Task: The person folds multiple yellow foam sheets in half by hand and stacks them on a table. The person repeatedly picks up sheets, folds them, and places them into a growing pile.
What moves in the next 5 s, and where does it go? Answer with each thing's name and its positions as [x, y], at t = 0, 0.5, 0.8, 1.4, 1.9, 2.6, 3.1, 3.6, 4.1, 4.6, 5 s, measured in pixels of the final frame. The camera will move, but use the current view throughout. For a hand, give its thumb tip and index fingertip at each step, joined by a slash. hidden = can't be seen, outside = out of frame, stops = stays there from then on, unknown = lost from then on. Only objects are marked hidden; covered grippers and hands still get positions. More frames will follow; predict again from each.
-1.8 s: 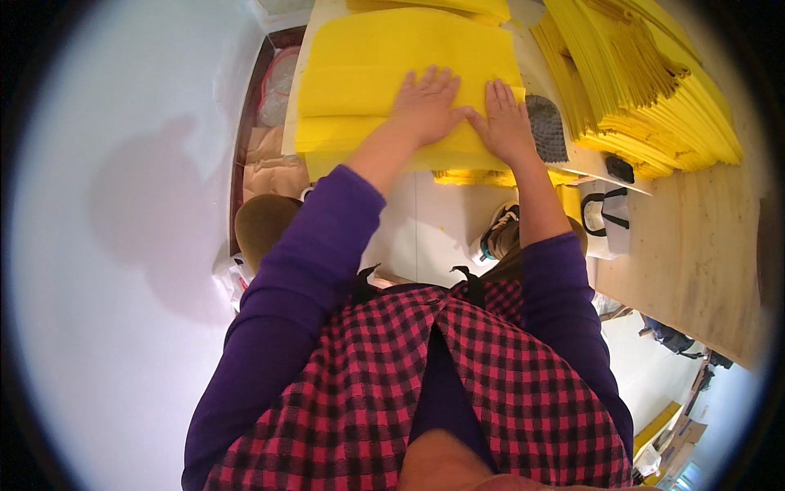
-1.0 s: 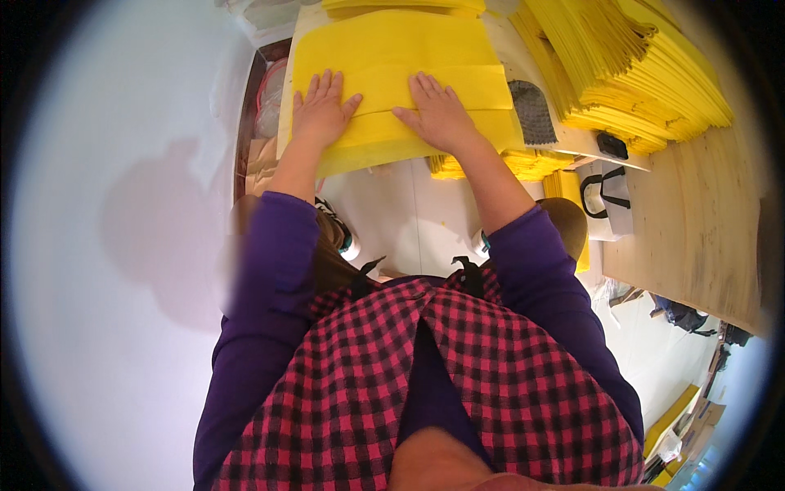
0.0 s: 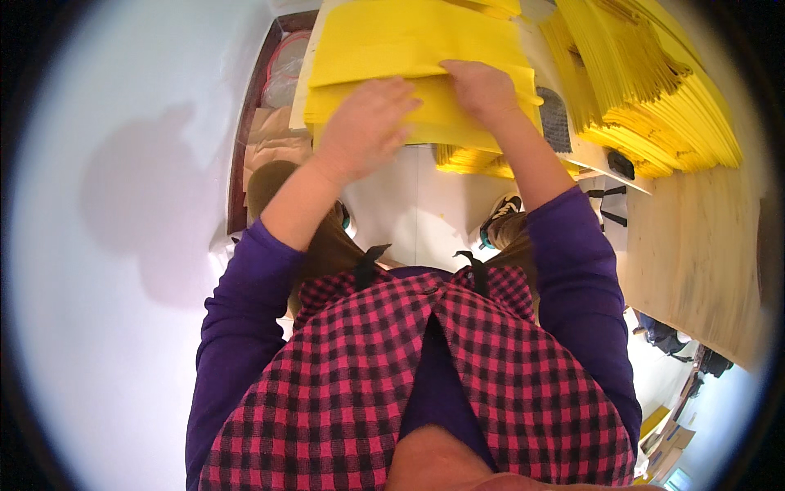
bunch of yellow foam sheets: [420, 39] outside [399, 28] [410, 42] [409, 43] [419, 46] [435, 42] [444, 54] [436, 56] [430, 59] [427, 59]
left hand: [410, 123]/[411, 90] [416, 105]/[406, 71] [406, 100]/[401, 66] [380, 84]/[375, 67] [347, 75]/[347, 50] [373, 82]/[380, 49] [399, 75]/[419, 62] [396, 91]/[414, 76] [408, 104]/[425, 79] [445, 111]/[459, 85] [450, 92]/[464, 72]
right hand: [458, 76]/[448, 65] [481, 11]/[472, 3] [477, 49]/[468, 39] [458, 87]/[447, 69] [456, 92]/[446, 72] [454, 92]/[446, 78] [485, 97]/[486, 77] [550, 103]/[523, 101] [531, 78]/[521, 80] [525, 52]/[519, 55] [517, 41]/[513, 39]

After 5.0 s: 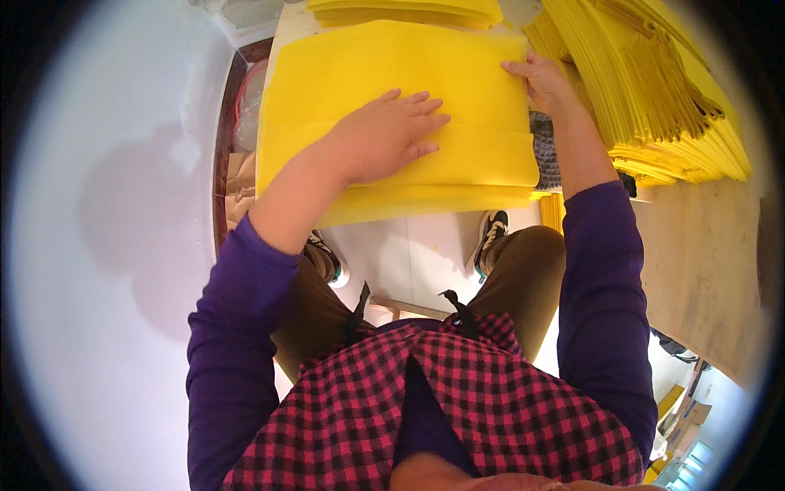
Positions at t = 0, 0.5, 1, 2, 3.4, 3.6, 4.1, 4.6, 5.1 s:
bunch of yellow foam sheets: [397, 103] [404, 110] [414, 108] [421, 107] [418, 116] [416, 115] [407, 116] [402, 111] [396, 112]
left hand: [428, 145]/[443, 115] [427, 134]/[447, 106] [329, 108]/[335, 71] [368, 59]/[371, 48] [425, 131]/[439, 116] [410, 119]/[421, 110] [287, 75]/[249, 54] [288, 69]/[273, 36] [279, 88]/[283, 69]
right hand: [502, 58]/[497, 54] [510, 62]/[513, 51] [510, 65]/[509, 52] [510, 85]/[507, 71] [516, 81]/[513, 66] [520, 82]/[517, 67] [523, 83]/[522, 70] [537, 91]/[537, 79] [544, 101]/[546, 88]

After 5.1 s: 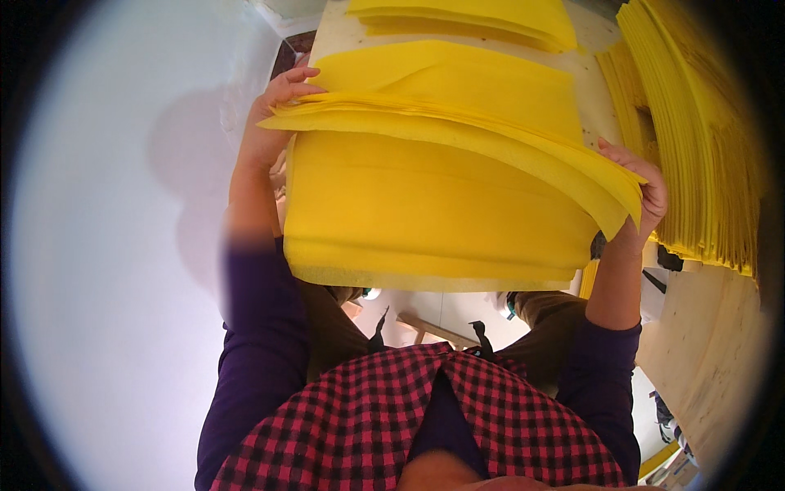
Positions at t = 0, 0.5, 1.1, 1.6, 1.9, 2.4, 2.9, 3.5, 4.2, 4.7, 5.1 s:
bunch of yellow foam sheets: [444, 166] [436, 172] [435, 185] [435, 187] [438, 186] [437, 177] [447, 159] [438, 173] [435, 172] [433, 183] [433, 186]
left hand: [316, 110]/[320, 88] [301, 117]/[306, 104] [300, 145]/[306, 129] [304, 152]/[309, 137] [301, 135]/[308, 117] [295, 112]/[303, 98] [297, 105]/[306, 94] [313, 126]/[292, 73] [309, 120]/[296, 78] [317, 139]/[312, 90] [314, 132]/[317, 96]
right hand: [614, 180]/[619, 164] [626, 187]/[625, 171] [609, 196]/[611, 177] [582, 187]/[587, 155] [592, 168]/[589, 142] [577, 163]/[588, 112] [574, 147]/[589, 109] [590, 152]/[593, 139] [597, 153]/[595, 142] [616, 162]/[603, 148] [615, 165]/[603, 152]

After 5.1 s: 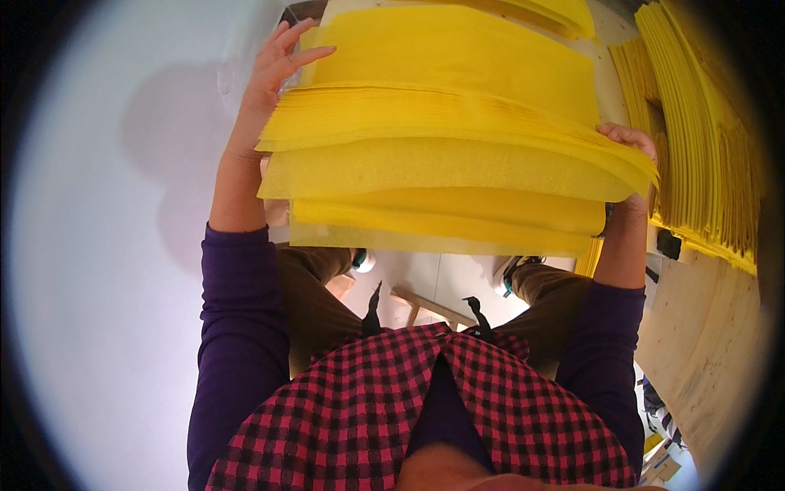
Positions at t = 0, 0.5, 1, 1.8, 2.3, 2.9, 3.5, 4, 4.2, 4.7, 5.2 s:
bunch of yellow foam sheets: [449, 147] [452, 143] [455, 120] [452, 121] [460, 123] [453, 119] [457, 117] [456, 146] [455, 157] stops
left hand: [324, 85]/[332, 47] [323, 89]/[338, 66] [323, 48]/[318, 18] [319, 50]/[307, 26] [327, 69]/[307, 24] [332, 74]/[310, 28] [326, 73]/[322, 39] [318, 96]/[316, 84] [321, 111]/[319, 102] [289, 105]/[306, 103] [382, 116]/[403, 74]
right hand: [627, 146]/[615, 132] [621, 128]/[612, 113] [602, 106]/[600, 87] [606, 98]/[605, 83] [592, 106]/[605, 83] [590, 112]/[600, 85] [602, 125]/[603, 111] [610, 141]/[608, 136] [602, 149]/[603, 145] [603, 161]/[597, 155] [606, 159]/[597, 150]

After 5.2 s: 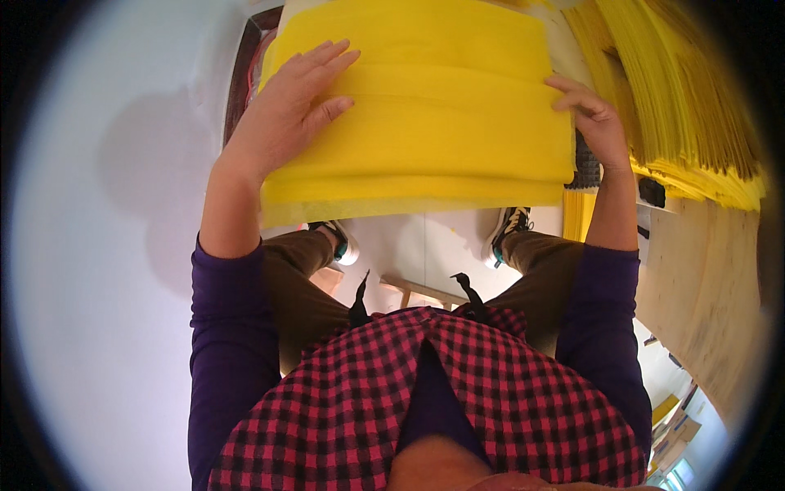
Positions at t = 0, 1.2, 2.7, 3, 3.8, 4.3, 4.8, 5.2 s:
bunch of yellow foam sheets: [420, 128] [433, 128] [387, 120] [369, 116] [404, 104] [437, 48] [436, 37] [386, 119]
left hand: [337, 94]/[352, 54] [364, 111]/[376, 73] [282, 93]/[280, 69] [294, 94]/[288, 70] [253, 78]/[239, 55] [230, 82]/[225, 68] [198, 82]/[255, 54] [236, 84]/[283, 76]
right hand: [570, 111]/[558, 103] [593, 82]/[582, 53] [491, 96]/[512, 71] [481, 66]/[485, 51] [468, 70]/[461, 57] [526, 45]/[510, 27] [539, 44]/[506, 15] [478, 84]/[468, 71]

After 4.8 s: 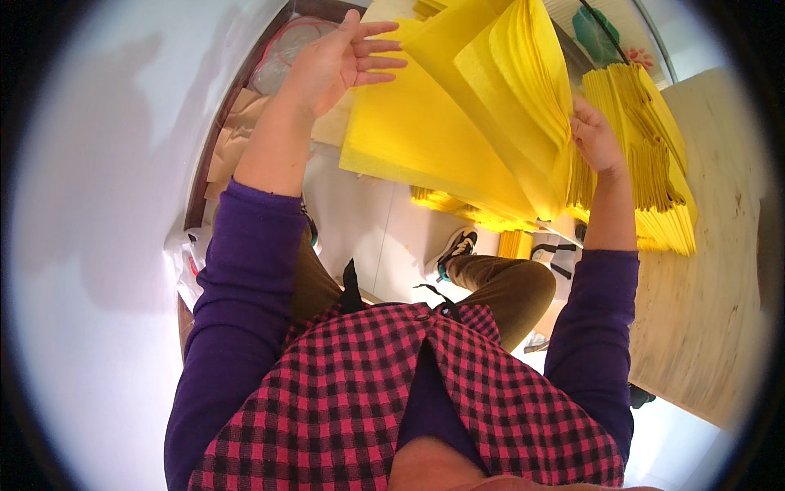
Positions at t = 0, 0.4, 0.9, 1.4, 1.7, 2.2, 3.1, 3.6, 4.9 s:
bunch of yellow foam sheets: [509, 92] [459, 127] [458, 125] [467, 131] [467, 131] [467, 131] [467, 131] [467, 131] [480, 124]
left hand: [354, 13]/[393, 29] [368, 38]/[379, 57] [397, 56]/[381, 34] [425, 109]/[418, 65] [438, 120]/[428, 69] [423, 132]/[411, 82] unknown
right hand: [560, 120]/[546, 97] [500, 129]/[492, 119] [498, 122]/[487, 108] [466, 102]/[466, 76] [453, 89]/[459, 71] [480, 137]/[504, 121] [489, 126]/[523, 113] [498, 138]/[521, 128] [556, 139]/[561, 125]

